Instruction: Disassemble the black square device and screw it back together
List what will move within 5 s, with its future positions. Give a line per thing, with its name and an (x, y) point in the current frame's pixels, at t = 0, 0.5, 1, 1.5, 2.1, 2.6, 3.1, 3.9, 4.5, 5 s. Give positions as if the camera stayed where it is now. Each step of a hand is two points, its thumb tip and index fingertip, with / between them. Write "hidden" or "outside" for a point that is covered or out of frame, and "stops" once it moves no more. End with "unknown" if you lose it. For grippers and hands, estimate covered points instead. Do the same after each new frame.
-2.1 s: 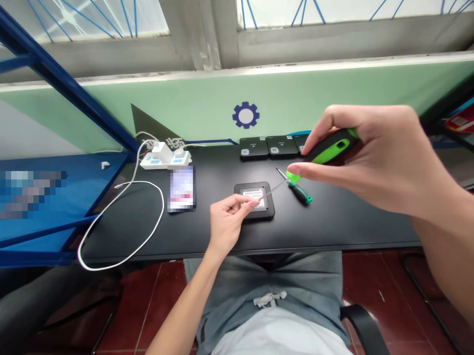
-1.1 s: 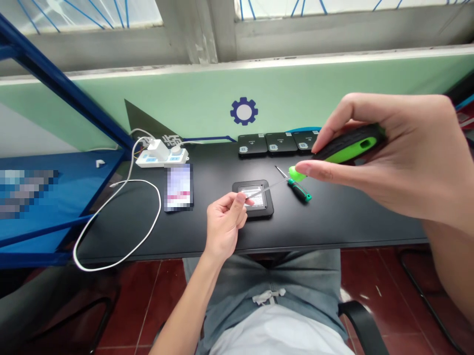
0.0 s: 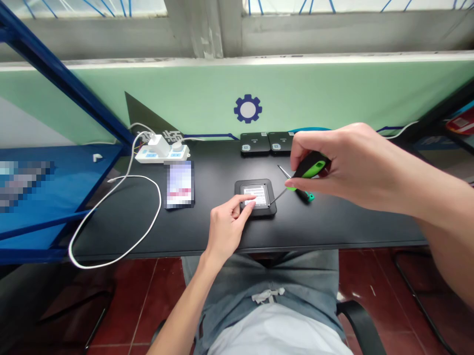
large green and black screwdriver: (304, 173) (292, 175) (279, 177) (281, 177) (283, 180) (279, 178) (281, 178) (277, 177) (286, 179) (279, 180)
left hand: (254, 202)/(255, 200) (249, 199)/(252, 200) (259, 216)/(254, 200) stops
right hand: (288, 184)/(303, 175) (281, 187)/(290, 175) (271, 180)/(280, 174) (277, 177)/(286, 177) (281, 181)/(275, 174) (274, 184)/(288, 179) (270, 178)/(285, 173) (272, 181)/(279, 174) (278, 182)/(292, 179) (281, 184)/(270, 181)

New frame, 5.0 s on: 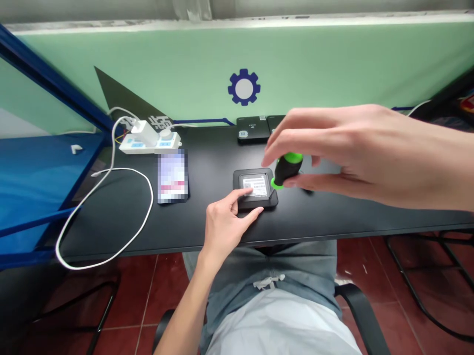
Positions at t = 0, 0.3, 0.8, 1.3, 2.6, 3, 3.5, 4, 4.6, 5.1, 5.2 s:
large green and black screwdriver: (284, 171) (286, 166) (287, 171) (285, 167) (304, 152) (286, 167) (284, 169) (304, 145) (288, 150) (266, 149) (263, 149)
left hand: (258, 207)/(251, 191) (260, 207)/(252, 196) (259, 207)/(252, 194) (258, 208)/(252, 195) (181, 184)/(236, 171) (172, 188)/(239, 167) (181, 188)/(249, 176) (241, 206)/(237, 195) (240, 204)/(242, 201) (248, 204)/(241, 182) (248, 203)/(242, 186)
right hand: (288, 176)/(273, 172) (282, 175)/(281, 164) (285, 173)/(296, 175) (274, 174)/(287, 164) (303, 156)/(293, 138) (286, 173)/(275, 165) (287, 176)/(278, 160) (306, 159)/(293, 137) (286, 163)/(282, 143) (256, 155)/(259, 148) (255, 157)/(259, 150)

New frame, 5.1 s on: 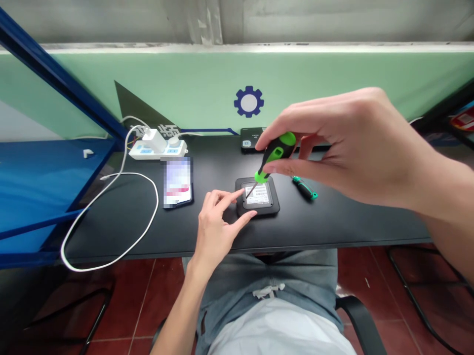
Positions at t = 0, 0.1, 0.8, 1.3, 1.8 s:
large green and black screwdriver: (270, 161) (268, 161) (254, 170) (248, 170) (247, 167)
left hand: (250, 210)/(244, 190) (250, 210)/(245, 193) (249, 209)/(245, 200) stops
right hand: (262, 166)/(264, 159) (261, 167)/(264, 161) (251, 176)/(248, 169) (245, 168)/(245, 167) (239, 165)/(250, 166)

